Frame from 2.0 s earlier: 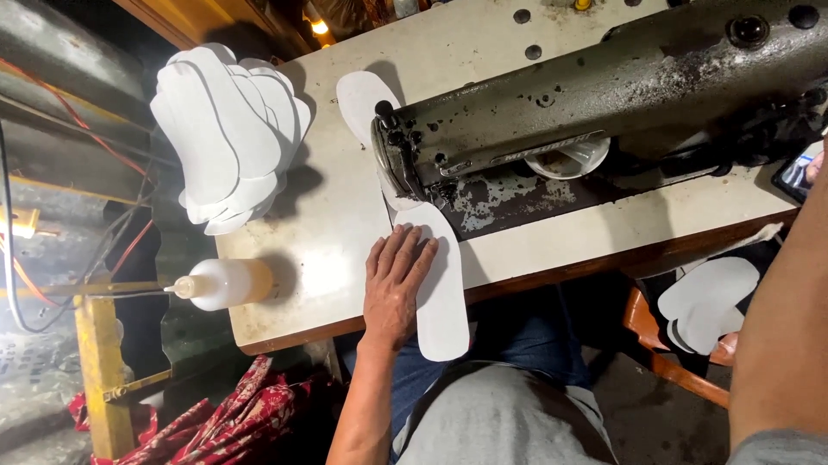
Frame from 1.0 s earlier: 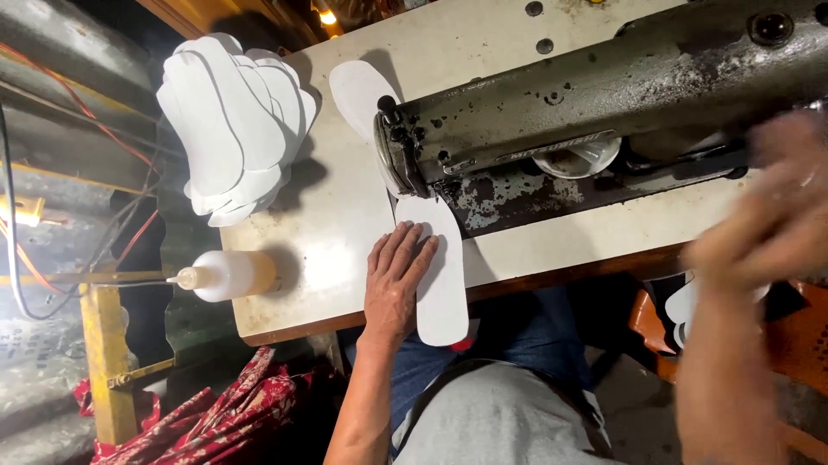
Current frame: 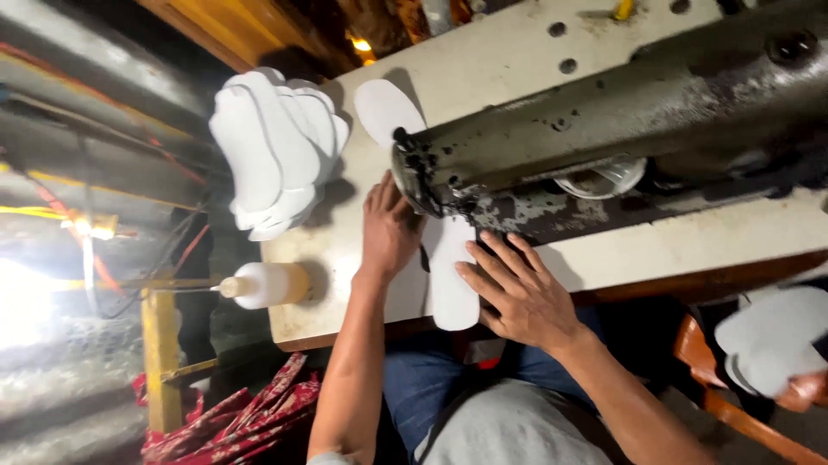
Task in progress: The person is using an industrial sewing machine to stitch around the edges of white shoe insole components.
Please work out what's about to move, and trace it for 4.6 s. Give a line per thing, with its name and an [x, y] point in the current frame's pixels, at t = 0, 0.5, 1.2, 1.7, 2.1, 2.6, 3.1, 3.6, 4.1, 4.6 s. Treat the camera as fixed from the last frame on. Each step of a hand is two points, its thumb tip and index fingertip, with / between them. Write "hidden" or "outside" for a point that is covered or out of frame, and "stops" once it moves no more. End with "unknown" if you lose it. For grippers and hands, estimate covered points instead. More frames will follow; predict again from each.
white shoe insole: [399, 139] [298, 98] [269, 126] stops
white shoe insole: [452, 265] [445, 249] [444, 240] [442, 213] [438, 194] [431, 174] [417, 166] [389, 243] [422, 266] [445, 265]
left hand: [424, 210]/[422, 187] [282, 177]/[286, 159] [461, 285]/[446, 253] [458, 267]/[438, 222] [452, 255]/[432, 200] [450, 242]/[434, 191] [447, 232]/[430, 186] [453, 261]/[432, 228] [468, 290]/[454, 259] [467, 321]/[457, 289]
right hand: [477, 304]/[457, 268] [468, 299]/[458, 272] [471, 292]/[460, 267] [463, 268]/[459, 246] [462, 260]/[461, 244] [456, 261]/[456, 236] [455, 263]/[455, 230] [456, 264]/[457, 231] [461, 262]/[459, 234] [472, 258]/[462, 235]

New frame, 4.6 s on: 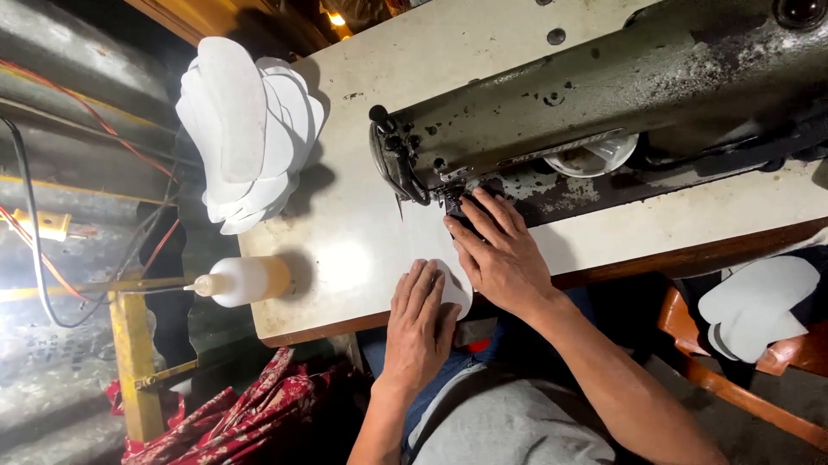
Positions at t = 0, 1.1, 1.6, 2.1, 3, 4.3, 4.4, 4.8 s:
white shoe insole: [431, 251] [433, 233] [436, 216] [423, 217] [423, 169] [367, 226] [366, 231] [384, 249]
left hand: [455, 308]/[444, 275] [448, 284]/[435, 249] [446, 262]/[422, 221] [428, 246]/[413, 200] [445, 211]/[441, 179] [430, 239]/[418, 210] [429, 240]/[419, 212] [428, 262]/[411, 231]
right hand: [458, 243]/[447, 219] [468, 244]/[461, 219] [466, 240]/[456, 219] [459, 242]/[451, 225] [468, 260]/[460, 225] [435, 246]/[437, 215] stops

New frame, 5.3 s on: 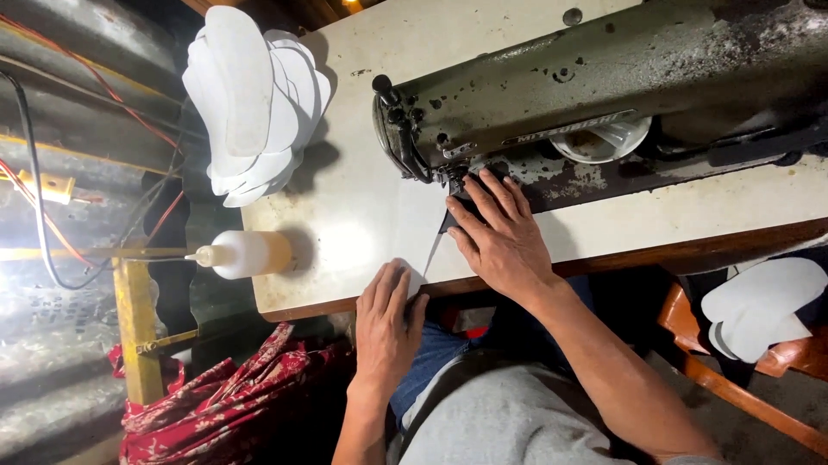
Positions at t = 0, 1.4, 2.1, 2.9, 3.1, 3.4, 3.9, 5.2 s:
white shoe insole: [410, 238] [427, 212] [422, 196] [419, 157] [416, 151] [413, 140] [412, 130] [374, 223]
left hand: [424, 296]/[409, 271] [438, 270]/[429, 246] [437, 251]/[427, 227] [436, 229]/[426, 209] [436, 226]/[425, 204] [433, 216]/[426, 196] [435, 204]/[421, 180] [443, 223]/[433, 198]

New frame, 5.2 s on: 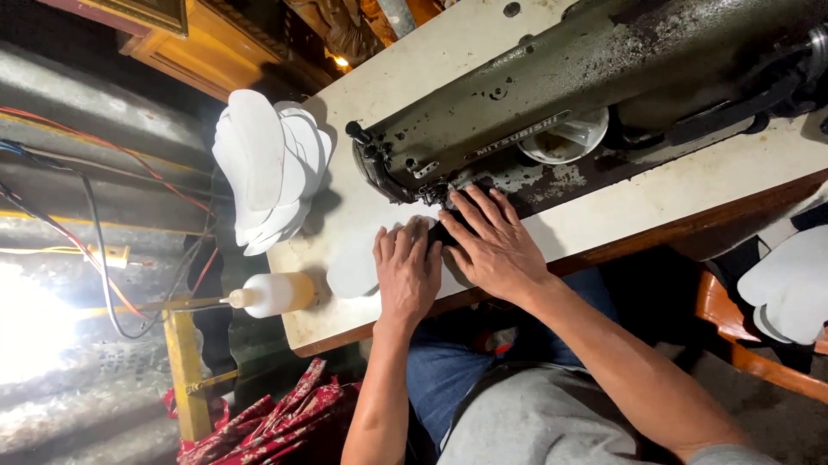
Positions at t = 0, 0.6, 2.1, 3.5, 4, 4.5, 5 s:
white shoe insole: [378, 251] [411, 251] [427, 239] [419, 214] [413, 204] [414, 176] [403, 167]
left hand: [440, 241]/[428, 220] [445, 274]/[433, 247] [457, 300]/[437, 280] [443, 265]/[417, 240] [435, 254]/[414, 229] [428, 243]/[414, 220] [426, 236]/[418, 214]
right hand: [449, 249]/[440, 216] [447, 247]/[441, 216] [463, 239]/[445, 228] [457, 239]/[445, 228] [458, 242]/[445, 230] [520, 312]/[503, 302] [714, 277]/[725, 268]

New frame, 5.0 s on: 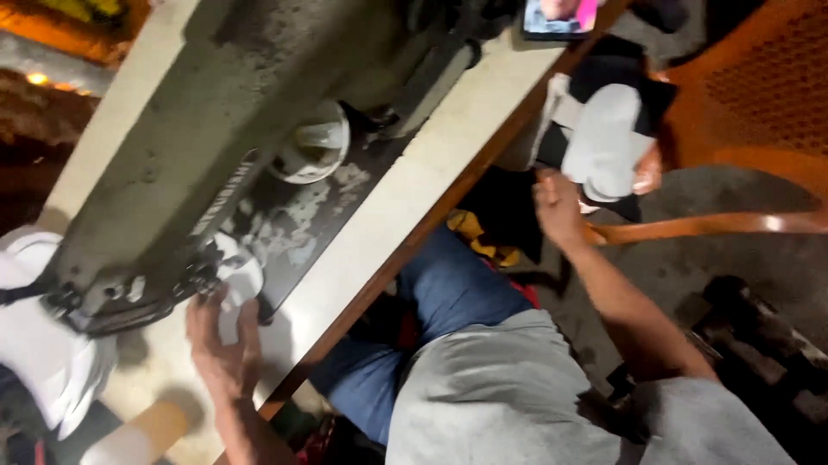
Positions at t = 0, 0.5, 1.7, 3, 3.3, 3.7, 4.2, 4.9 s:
white shoe insole: [175, 252] [171, 244] [205, 358] [231, 335] [228, 331] [239, 307] [222, 310] [230, 305]
white shoe insole: [600, 136] [585, 153] [471, 295] [271, 461] [280, 430] [267, 454] outside [295, 455]
left hand: [248, 305]/[227, 287] [216, 308]/[213, 297] [253, 329]/[230, 330] [283, 397]/[276, 382] [276, 398]/[269, 379] [274, 406]/[262, 391] [294, 408]/[266, 390] [321, 393]/[273, 387]
right hand: [538, 186]/[543, 172] [555, 187]/[577, 158] [522, 287]/[503, 255] outside [323, 370]/[266, 367] [316, 334]/[279, 340] [292, 342]/[258, 337] [308, 333]/[258, 329]

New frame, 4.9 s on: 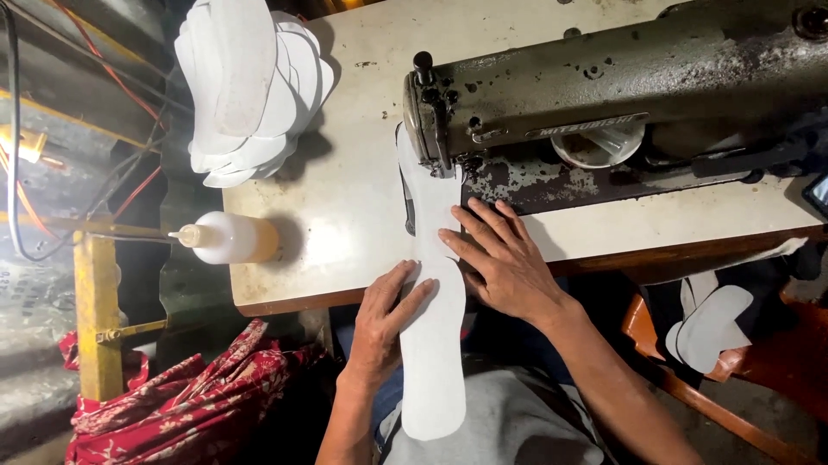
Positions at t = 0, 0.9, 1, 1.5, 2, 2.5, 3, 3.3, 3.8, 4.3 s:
white shoe insole: [432, 196] [429, 184] [429, 182] [426, 167] [424, 149] [420, 140] [418, 131] [418, 125] [416, 116] [412, 106]
white shoe insole: [432, 346] [425, 342] [425, 342] [423, 333] [426, 310] [424, 307] [429, 292] [435, 276] [443, 267] [451, 258]
left hand: [440, 317]/[429, 282] [427, 305]/[435, 277] [426, 305]/[436, 278] [409, 290]/[428, 268] [406, 269]/[428, 247] [407, 266]/[428, 242] [405, 255]/[428, 229] [408, 248]/[430, 218] [399, 224]/[417, 201] [419, 180]/[417, 158]
right hand: [462, 264]/[442, 230] [454, 246]/[444, 231] [453, 244]/[444, 229] [449, 232]/[440, 218] [455, 225]/[442, 212] [460, 223]/[443, 206] [462, 223]/[445, 202] [467, 224]/[445, 202] [471, 226]/[443, 214] [472, 221]/[445, 209]

